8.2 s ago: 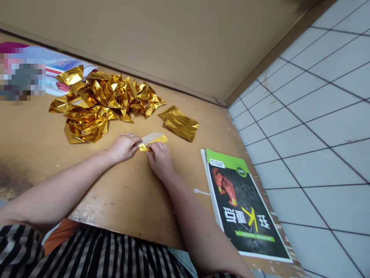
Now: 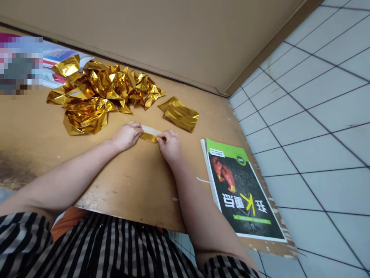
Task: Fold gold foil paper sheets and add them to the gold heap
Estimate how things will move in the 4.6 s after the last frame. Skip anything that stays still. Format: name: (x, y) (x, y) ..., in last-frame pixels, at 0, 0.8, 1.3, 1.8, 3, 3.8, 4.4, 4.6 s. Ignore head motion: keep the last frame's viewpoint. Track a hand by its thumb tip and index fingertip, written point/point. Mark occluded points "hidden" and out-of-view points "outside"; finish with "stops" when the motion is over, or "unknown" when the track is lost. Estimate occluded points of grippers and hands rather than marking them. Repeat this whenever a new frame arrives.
left hand: (141, 132)/(143, 135) (156, 155)/(157, 140) (156, 155)/(157, 142) (155, 155)/(156, 142) (137, 132)/(143, 133) (140, 131)/(140, 131) (140, 131)/(142, 126) (140, 131)/(142, 126)
right hand: (158, 137)/(155, 139) (159, 137)/(157, 137) (164, 136)/(164, 138) (157, 137)/(152, 137) (137, 151)/(139, 137) (158, 136)/(154, 129) (158, 135)/(158, 132) (158, 135)/(159, 133)

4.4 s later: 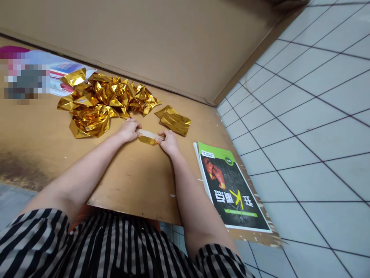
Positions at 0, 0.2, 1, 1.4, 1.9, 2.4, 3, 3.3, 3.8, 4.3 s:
gold foil paper sheet: (149, 137) (149, 137) (148, 139) (149, 139) (153, 140) (151, 144) (148, 140) (145, 139) (150, 140) (148, 136)
left hand: (140, 135)/(141, 130) (139, 135)/(141, 130) (140, 134)/(140, 136) (141, 137)/(140, 138) (155, 153)/(156, 140) (155, 153)/(155, 140) (147, 148)/(146, 135) (147, 148)/(146, 135) (146, 147)/(147, 136) (146, 146)/(151, 140)
right hand: (155, 139)/(156, 136) (155, 139)/(157, 137) (156, 139)/(154, 140) (157, 143)/(152, 141) (155, 143)/(151, 139) (152, 143)/(147, 137) (152, 143)/(147, 138) (146, 143)/(142, 134) (158, 144)/(151, 141) (146, 144)/(144, 135)

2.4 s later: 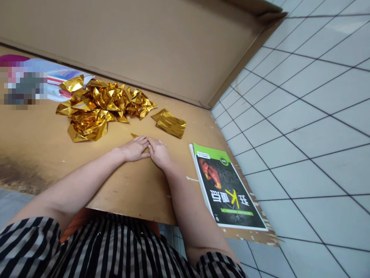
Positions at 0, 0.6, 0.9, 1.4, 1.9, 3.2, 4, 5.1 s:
gold foil paper sheet: (147, 147) (145, 142) (142, 142) (147, 142) stops
left hand: (151, 155)/(152, 143) (144, 151)/(143, 137) (144, 150)/(143, 138) (143, 149)/(144, 138) (143, 149)/(148, 142) (142, 144)/(141, 143) (139, 140)/(142, 145) (135, 137)/(136, 138)
right hand: (149, 145)/(144, 139) (149, 145)/(144, 141) (143, 145)/(139, 137) (154, 146)/(148, 143) (143, 147)/(141, 138) (153, 144)/(152, 144) (149, 144)/(148, 142) (157, 144)/(151, 141)

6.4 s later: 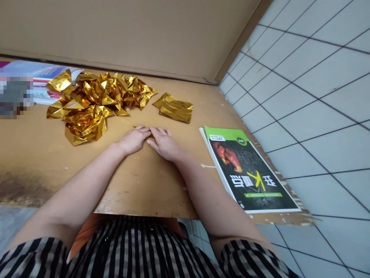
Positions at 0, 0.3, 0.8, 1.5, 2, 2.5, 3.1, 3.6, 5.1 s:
gold foil paper sheet: (150, 135) (150, 135) (150, 134) (148, 135) (149, 127) stops
left hand: (144, 138)/(156, 133) (144, 136)/(154, 133) (139, 130)/(139, 132) (138, 132)/(138, 130) (133, 125)/(138, 128) (139, 135)/(141, 136) (144, 137)/(144, 136) (137, 135)/(137, 137) (144, 139)/(142, 126)
right hand: (145, 139)/(146, 128) (149, 140)/(148, 130) (159, 129)/(156, 132) (158, 138)/(158, 138) (160, 128)/(155, 131) (157, 135)/(151, 136) (146, 138)/(146, 135) (158, 136)/(158, 138) (152, 137)/(151, 127)

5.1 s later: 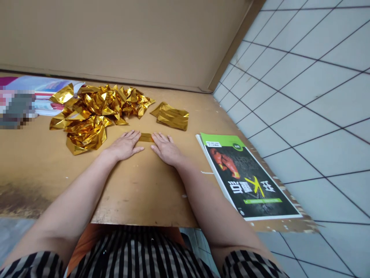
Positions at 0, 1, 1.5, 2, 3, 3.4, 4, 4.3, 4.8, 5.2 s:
gold foil paper sheet: (146, 137) (142, 138) (133, 139) (136, 138) (149, 142) (149, 141) (149, 139) (147, 138) (142, 137) (135, 136)
left hand: (143, 147)/(140, 135) (133, 146)/(133, 138) (131, 148)/(134, 142) (131, 149)/(132, 145) (148, 146)/(151, 137) (148, 147)/(149, 138) (152, 149)/(152, 138) (150, 152)/(149, 139) (136, 151)/(133, 138) (135, 151)/(135, 137)
right hand: (150, 145)/(149, 135) (151, 145)/(150, 136) (131, 149)/(131, 136) (137, 145)/(139, 134) (146, 150)/(145, 137) (153, 154)/(151, 141) (156, 153)/(152, 143) (157, 152)/(154, 143) (155, 151)/(152, 143) (131, 148)/(132, 137)

